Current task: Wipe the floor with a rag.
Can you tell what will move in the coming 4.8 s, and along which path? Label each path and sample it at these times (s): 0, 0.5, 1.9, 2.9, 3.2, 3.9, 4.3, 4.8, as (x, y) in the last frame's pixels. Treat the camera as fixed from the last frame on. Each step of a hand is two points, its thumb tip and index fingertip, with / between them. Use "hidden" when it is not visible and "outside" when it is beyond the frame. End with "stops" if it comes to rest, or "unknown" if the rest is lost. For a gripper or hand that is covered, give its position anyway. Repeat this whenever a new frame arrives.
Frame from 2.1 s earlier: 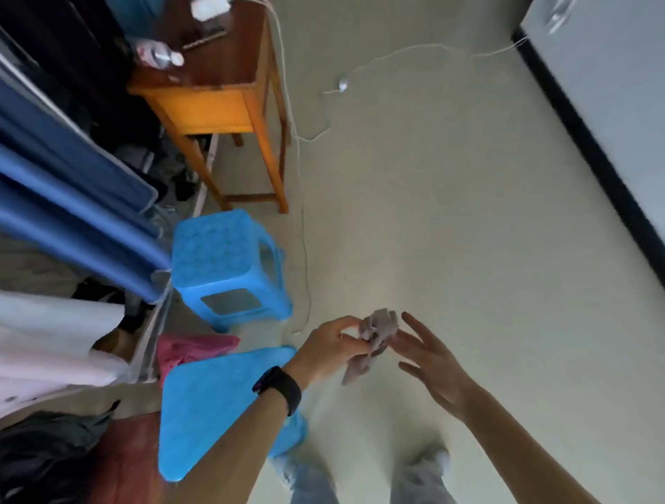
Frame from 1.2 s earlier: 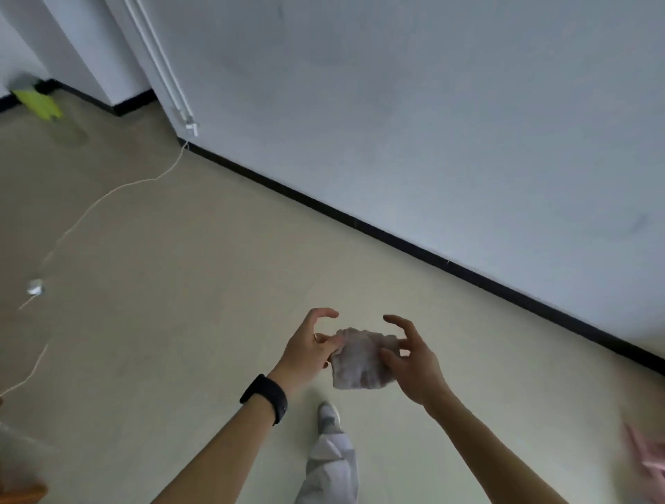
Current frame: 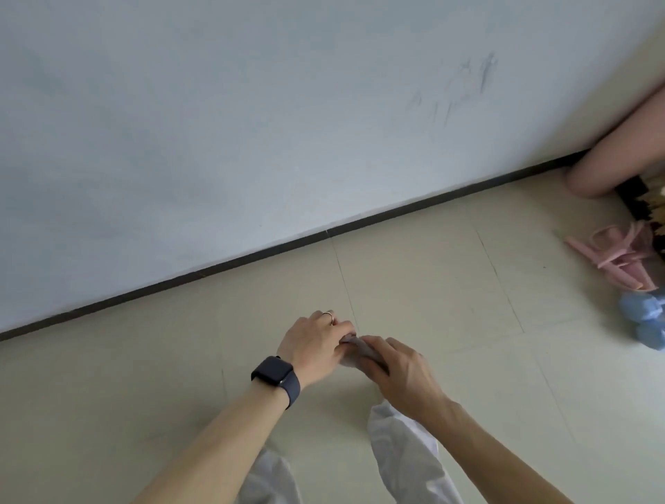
small pale purple-gray rag: (359, 351) (375, 346) (413, 244) (391, 222) (367, 275) (419, 308) (362, 342) (335, 341)
left hand: (350, 335)/(350, 333) (337, 329)/(342, 311) (359, 284)/(344, 266) (358, 283)/(343, 265) (356, 282)/(342, 266) (352, 309)/(351, 288) (346, 321)/(349, 304) (329, 318)/(336, 303)
right hand: (358, 359)/(361, 344) (379, 352)/(375, 349) (413, 253)/(420, 243) (391, 232)/(398, 221) (375, 280)/(370, 269) (413, 316)/(425, 308) (364, 353)/(368, 338) (335, 351)/(340, 338)

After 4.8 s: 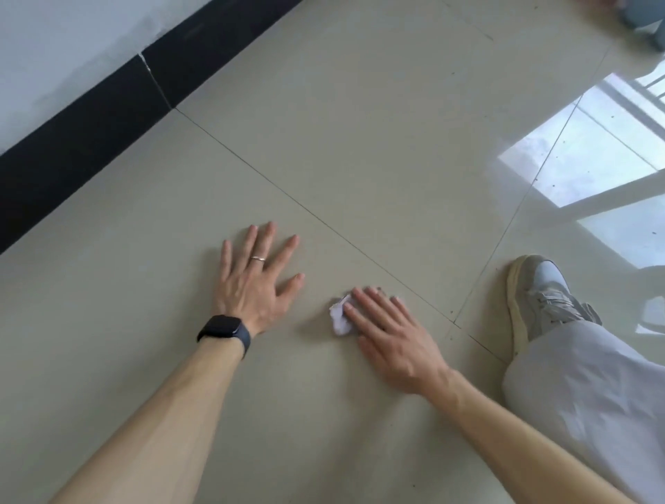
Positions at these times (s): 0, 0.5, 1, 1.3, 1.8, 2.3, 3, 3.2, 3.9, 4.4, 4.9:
small pale purple-gray rag: (345, 314) (281, 255) (211, 215) (186, 158) (139, 137) (174, 276) (295, 246) (329, 254) (324, 414) (237, 398) (161, 352)
left hand: (297, 277)/(289, 238) (154, 283)/(121, 244) (148, 284)/(121, 246) (147, 282)/(118, 244) (149, 283)/(119, 243) (148, 283)/(118, 244) (149, 285)/(127, 247) (219, 325)/(191, 286) (236, 337)/(209, 295) (149, 416)/(125, 370) (46, 393)/outside
right hand: (362, 334)/(351, 300) (301, 269)/(286, 239) (234, 226)/(214, 200) (192, 179)/(192, 148) (144, 165)/(147, 130) (197, 298)/(174, 269) (308, 269)/(302, 235) (324, 282)/(335, 248) (324, 462)/(325, 411) (241, 444)/(240, 394) (168, 395)/(164, 346)

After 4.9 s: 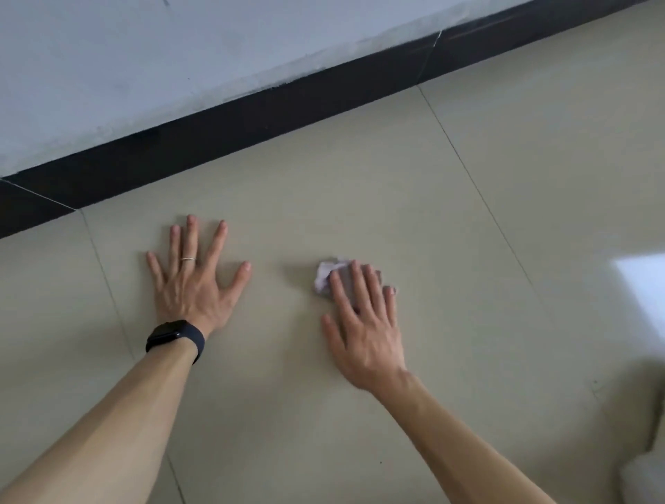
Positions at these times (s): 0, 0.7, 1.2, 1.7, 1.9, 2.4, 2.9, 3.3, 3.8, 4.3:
small pale purple-gray rag: (337, 277) (327, 178) (247, 209) (262, 298) (395, 188) (443, 281) (485, 383) (367, 425) (286, 332) (222, 302)
left hand: (243, 264)/(218, 224) (241, 262)/(217, 222) (241, 265)/(219, 224) (241, 264)/(218, 222) (242, 263)/(218, 222) (288, 319)/(273, 273) (303, 352)/(291, 307) (305, 358)/(293, 307) (166, 327)/(140, 286) (160, 323)/(141, 283)
right hand: (329, 314)/(339, 273) (341, 199)/(330, 170) (272, 232)/(250, 202) (292, 310)/(267, 286) (387, 216)/(401, 190) (433, 312)/(448, 281) (468, 412)/(487, 386) (373, 468)/(373, 420) (298, 361)/(293, 324) (246, 321)/(225, 292)

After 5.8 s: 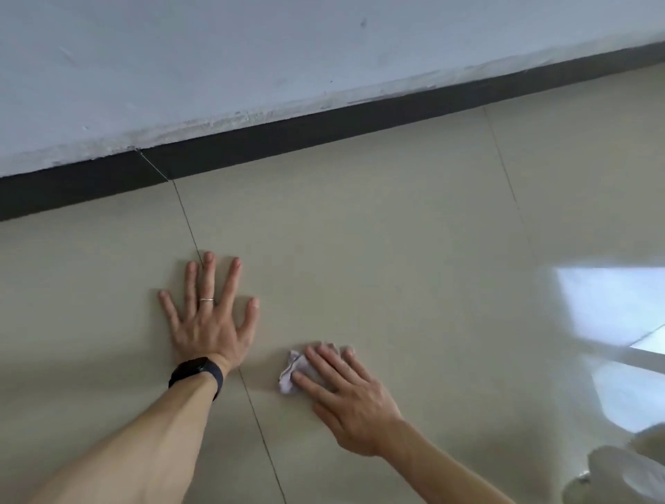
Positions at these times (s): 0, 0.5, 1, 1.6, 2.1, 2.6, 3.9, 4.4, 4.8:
small pale purple-gray rag: (299, 370) (351, 262) (362, 302) (296, 298) (237, 366) (176, 469) (171, 483) (228, 477) outside
left hand: (251, 302)/(232, 261) (260, 302)/(232, 261) (280, 397)/(246, 367) (260, 429)/(243, 383) (159, 446)/(153, 396) (145, 445)/(141, 391) stops
right hand: (318, 401)/(298, 369) (358, 294)/(352, 258) (370, 331)/(364, 296) (301, 327)/(295, 292) (266, 383)/(242, 353) outside/(179, 470) outside/(183, 482) outside/(236, 480) outside

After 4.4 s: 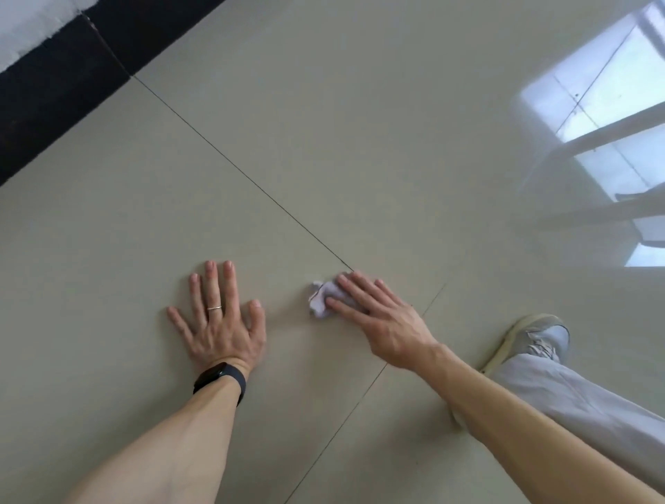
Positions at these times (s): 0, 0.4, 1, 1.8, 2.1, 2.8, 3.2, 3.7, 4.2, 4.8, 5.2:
small pale purple-gray rag: (328, 297) (355, 317) (278, 346) (191, 338) (171, 346) (141, 173) (105, 162) (68, 222) (188, 370) (234, 338) (271, 483)
left hand: (248, 304)/(219, 267) (250, 303)/(221, 267) (249, 300)/(225, 265) (132, 359)/(101, 324) (75, 306)/(28, 278) (71, 302)/(16, 274) (71, 302)/(14, 274) (72, 303)/(19, 275) (75, 304)/(19, 276) (102, 334)/(62, 304) (162, 385)/(126, 356)
right hand: (375, 316)/(336, 291) (377, 364)/(360, 322) (303, 382)/(280, 349) (242, 344)/(202, 329) (228, 352)/(175, 339) (185, 192)/(145, 165) (148, 182)/(111, 155) (113, 223)/(72, 208) (238, 350)/(183, 357) (282, 351)/(237, 335) (320, 465)/(268, 476)

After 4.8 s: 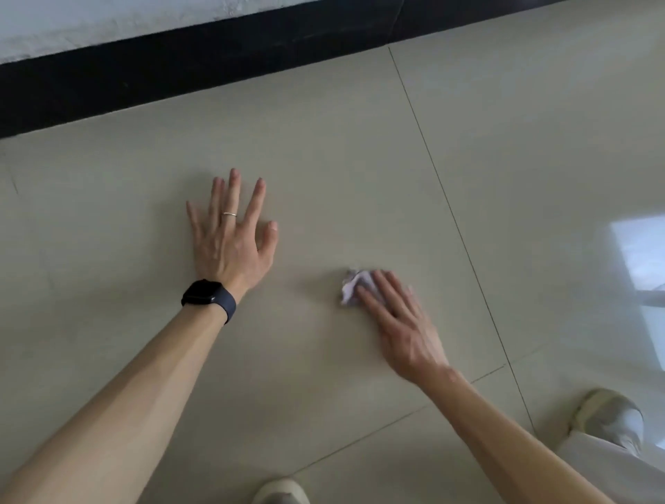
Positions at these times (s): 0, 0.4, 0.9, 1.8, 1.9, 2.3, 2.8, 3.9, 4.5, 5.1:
small pale purple-gray rag: (357, 286) (326, 431) (284, 411) (202, 230) (198, 300) (285, 68) (209, 122) (182, 191) (134, 265) (79, 259)
left hand: (267, 224)/(257, 184) (282, 292)/(272, 252) (270, 293)/(264, 255) (130, 238)/(98, 201) (131, 231)/(96, 193) (134, 233)/(97, 195) (136, 233)/(100, 194) (131, 229)/(95, 193) (171, 436)/(100, 388) (143, 462)/(40, 443)
right hand: (391, 319)/(366, 284) (375, 441)/(330, 422) (329, 416)/(288, 404) (231, 264)/(207, 231) (238, 307)/(198, 292) (245, 86)/(292, 70) (238, 167)/(216, 129) (236, 220)/(190, 192) (200, 272)/(135, 254) (145, 264)/(79, 250)

